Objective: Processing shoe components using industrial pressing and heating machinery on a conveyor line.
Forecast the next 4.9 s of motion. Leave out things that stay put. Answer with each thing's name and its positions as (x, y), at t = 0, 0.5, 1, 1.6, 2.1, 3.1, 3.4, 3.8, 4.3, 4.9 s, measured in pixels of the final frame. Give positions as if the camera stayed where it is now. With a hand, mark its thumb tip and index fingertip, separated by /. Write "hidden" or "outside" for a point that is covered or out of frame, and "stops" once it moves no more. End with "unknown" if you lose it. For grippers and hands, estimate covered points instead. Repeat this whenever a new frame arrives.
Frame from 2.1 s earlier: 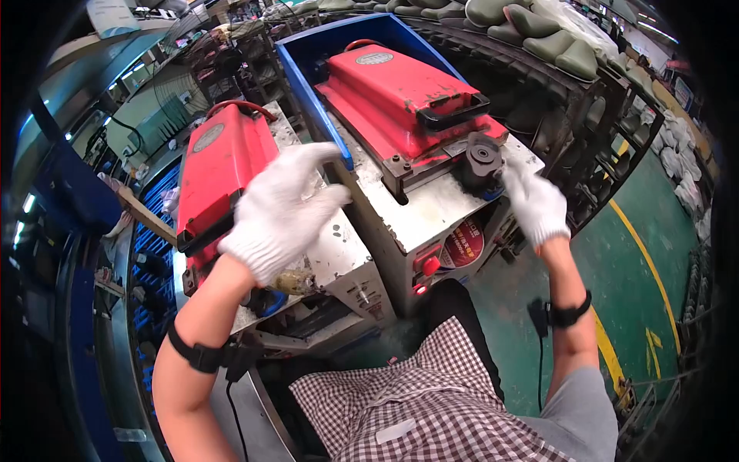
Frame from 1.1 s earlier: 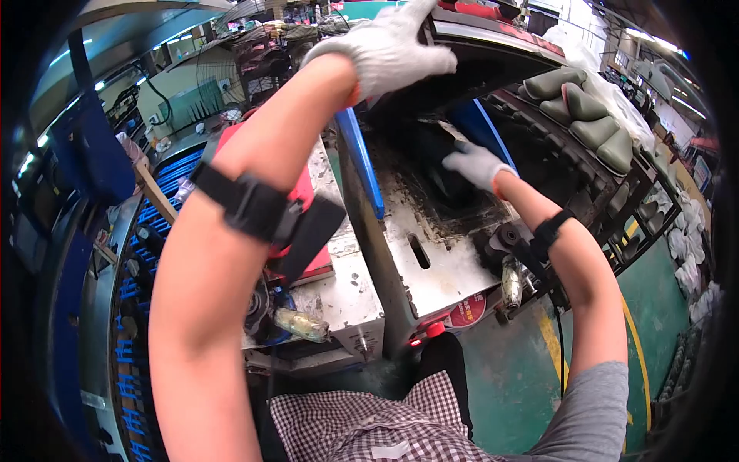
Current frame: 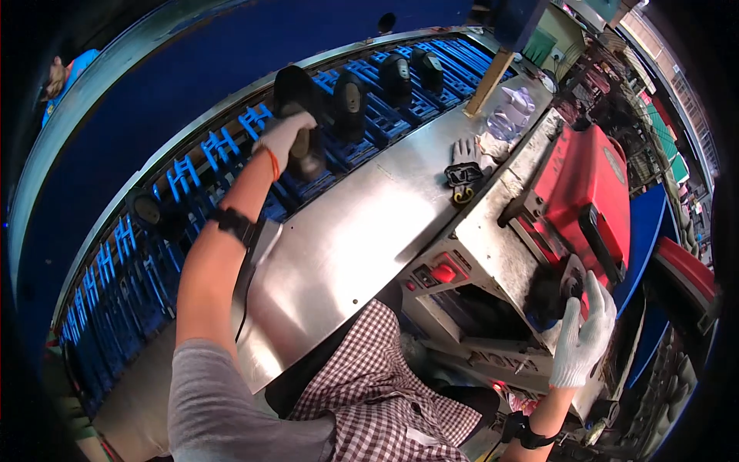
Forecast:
red press lid with blue surround: (684, 283) (684, 283) (684, 283) (684, 283) (684, 283) (695, 324) (691, 336) (655, 348) stops
cam latch with taped handle: (608, 419) (608, 419) (608, 419) (608, 419) (608, 419) (608, 419) (608, 419) (610, 411) (597, 401) (595, 411)
black shoe on a last: (298, 115) (313, 113) stops
black shoe on a last: (158, 215) (158, 215) (170, 217) (244, 172) (617, 339) (636, 333) (650, 348) hidden hidden hidden
left hand: (310, 119)/(307, 120) (254, 144)/(222, 129) (150, 197)/(158, 199) (223, 208)/(238, 189) (554, 364)/(575, 245) unknown
right hand: (576, 304)/(593, 274) (584, 296)/(593, 274) (575, 291)/(586, 269) (570, 295)/(580, 274) (557, 395)/(608, 330) (618, 347)/(633, 323) (623, 386)/(637, 364) (579, 419)/(593, 408) (606, 431)/(617, 429) (634, 376)/(632, 377)

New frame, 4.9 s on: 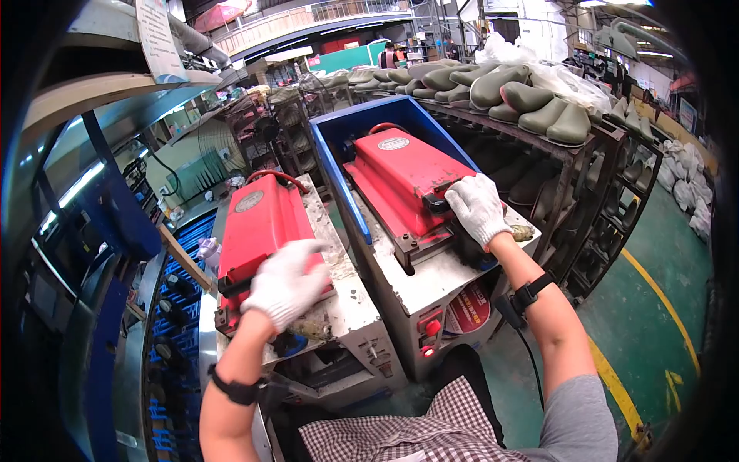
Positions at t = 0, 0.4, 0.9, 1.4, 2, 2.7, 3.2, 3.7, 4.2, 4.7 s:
red press lid with black handle: (266, 237) (258, 240) (259, 242) (261, 241) (246, 254) (248, 252) stops
left hand: (327, 268)/(319, 247) (286, 277)/(270, 287) (284, 279)/(272, 276) (285, 273)/(274, 270) (280, 277)/(275, 273) (281, 276)/(273, 273) unknown
right hand: (449, 196)/(453, 196) (445, 195)/(449, 196) (450, 194)/(454, 194) (455, 191)/(459, 191) (456, 186)/(459, 187) (456, 187)/(460, 189) (456, 187)/(460, 188) (456, 188)/(459, 189) (455, 186)/(458, 188) (463, 181)/(465, 181)

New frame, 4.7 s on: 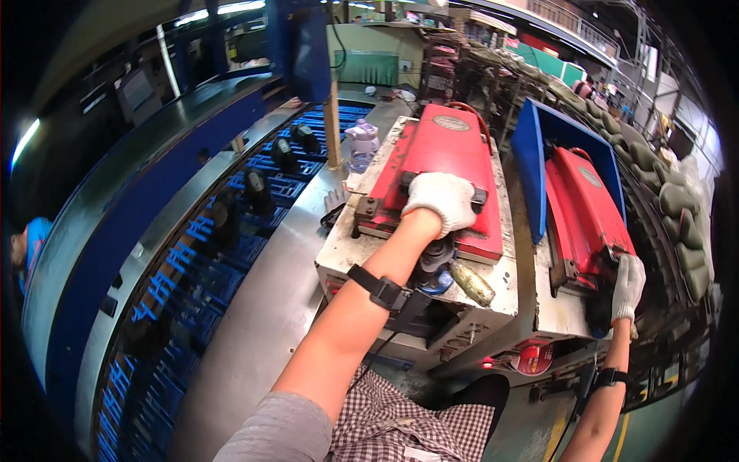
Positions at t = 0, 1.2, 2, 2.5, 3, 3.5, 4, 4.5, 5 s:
red press lid with black handle: (445, 167) (444, 170) (452, 171) (465, 133) (476, 99) stops
cam latch with taped handle and blue base: (448, 263) (448, 263) (425, 260) stops
black shoe on a last: hidden hidden hidden (440, 190) (455, 173) (343, 209) (204, 237) (218, 236) (218, 236)
black shoe on a last: (143, 337) (143, 337) (143, 337) (143, 337) (143, 337) (143, 337) (143, 337) (143, 337) (177, 309)
left hand: (464, 209)/(457, 204) (483, 222)/(464, 209) (482, 206)/(466, 193) (508, 104)/(505, 103) (396, 157)/(397, 106) (306, 202)/(343, 189) (214, 231)/(199, 228) (157, 279)/(136, 291) (138, 318)/(147, 314)
right hand: (625, 258)/(624, 259) (554, 257)/(552, 246) (381, 302)/(388, 262) (470, 205)/(473, 193) (437, 190)/(447, 160) (373, 214)/(377, 179) (535, 196)/(534, 170) (501, 222)/(492, 203) (481, 224)/(476, 207)

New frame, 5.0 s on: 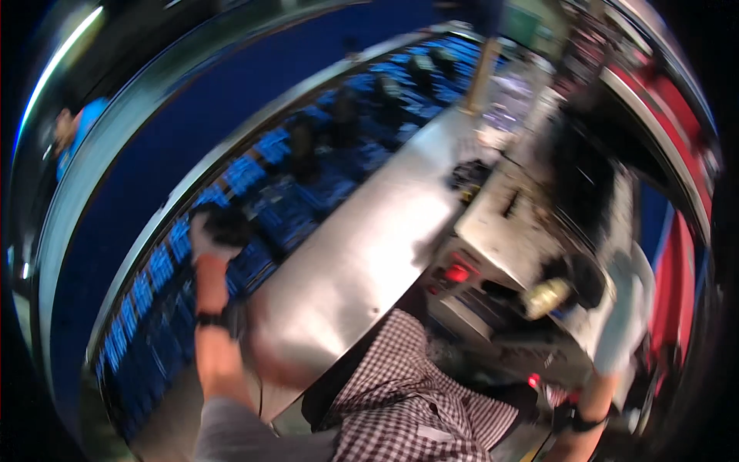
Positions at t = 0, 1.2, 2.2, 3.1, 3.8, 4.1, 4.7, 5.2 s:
red press lid with blue surround: (672, 289) (672, 289) (672, 289) (672, 289) (672, 289) (682, 295) hidden (686, 228)
red press lid with black handle: (658, 133) (658, 133) (600, 188) (599, 199) (580, 192) stops
cam latch with taped handle and blue base: (572, 286) (572, 286) (560, 276) (581, 280) stops
black shoe on a last: hidden hidden hidden hidden hidden hidden (659, 292) (649, 323)
black shoe on a last: (227, 226) (585, 169) hidden hidden hidden hidden hidden hidden
right hand: (619, 261)/(615, 237) (552, 169)/(575, 153) (545, 289)/(523, 268) (646, 377)/(653, 359) (631, 394)/(642, 390) (649, 383)/(649, 377) (670, 291)/(667, 289) (660, 400)/(646, 329)

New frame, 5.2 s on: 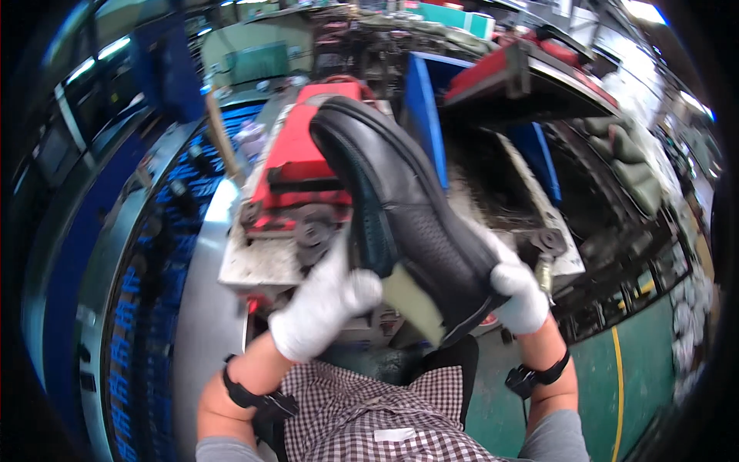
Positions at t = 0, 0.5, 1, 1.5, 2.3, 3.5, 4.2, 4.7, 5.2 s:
black shoe on a last: (404, 219) (175, 323) (230, 356) (245, 369) (257, 371) (285, 386) (295, 385) (211, 357) (137, 282)
left hand: (400, 282)/(374, 209) (168, 350)/(173, 338) (226, 397)/(224, 363) (241, 409)/(244, 375) (274, 425)/(224, 379) (291, 428)/(249, 390) (285, 428)/(253, 379) (219, 395)/(189, 359) (145, 300)/(122, 289)
right hand: (502, 268)/(444, 219) (325, 386)/(314, 371) (231, 347)/(228, 330) (242, 354)/(242, 344) (253, 334)/(245, 321) (286, 344)/(278, 344) (308, 333)/(305, 335) (317, 338)/(309, 337) (363, 401)/(373, 402)

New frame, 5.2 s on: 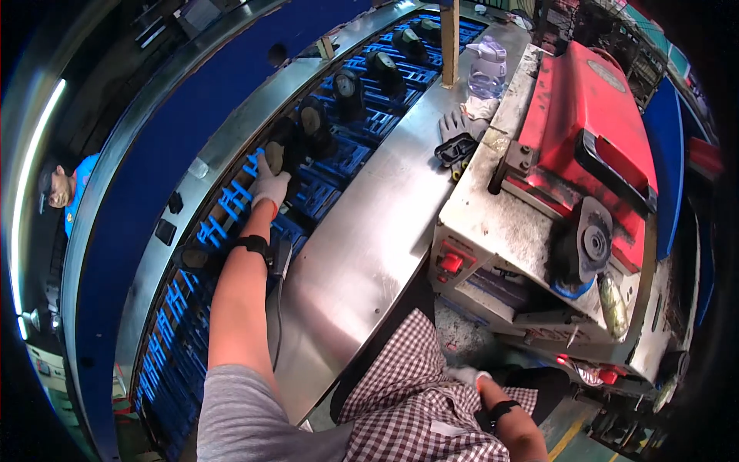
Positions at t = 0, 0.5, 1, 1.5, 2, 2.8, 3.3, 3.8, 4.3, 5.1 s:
red press lid with blue surround: (702, 162) (702, 162) (702, 162) (702, 162) (702, 162) hidden hidden (698, 253) (697, 253) (710, 250)
red press lid with black handle: (589, 144) (589, 144) (589, 144) (589, 144) (589, 144) (589, 144) (589, 144) (589, 144) (589, 144) (588, 129)
black shoe on a last: (201, 260) (201, 260) (221, 257) (244, 263) (622, 387) (683, 272) hidden hidden hidden hidden
left hand: (286, 173)/(260, 153) (287, 180)/(258, 167) (196, 231)/(190, 256) (225, 254)/(241, 248) (536, 431)/(545, 324) unknown
right hand: (442, 371)/(446, 375) (451, 383)/(445, 388) (484, 382)/(483, 383) (491, 352)/(486, 336) (594, 447)/(644, 347) (679, 278)/(692, 253) (669, 370)/(665, 362) (637, 388)/(624, 377) (653, 392)/(642, 393) (536, 279)/(538, 276)

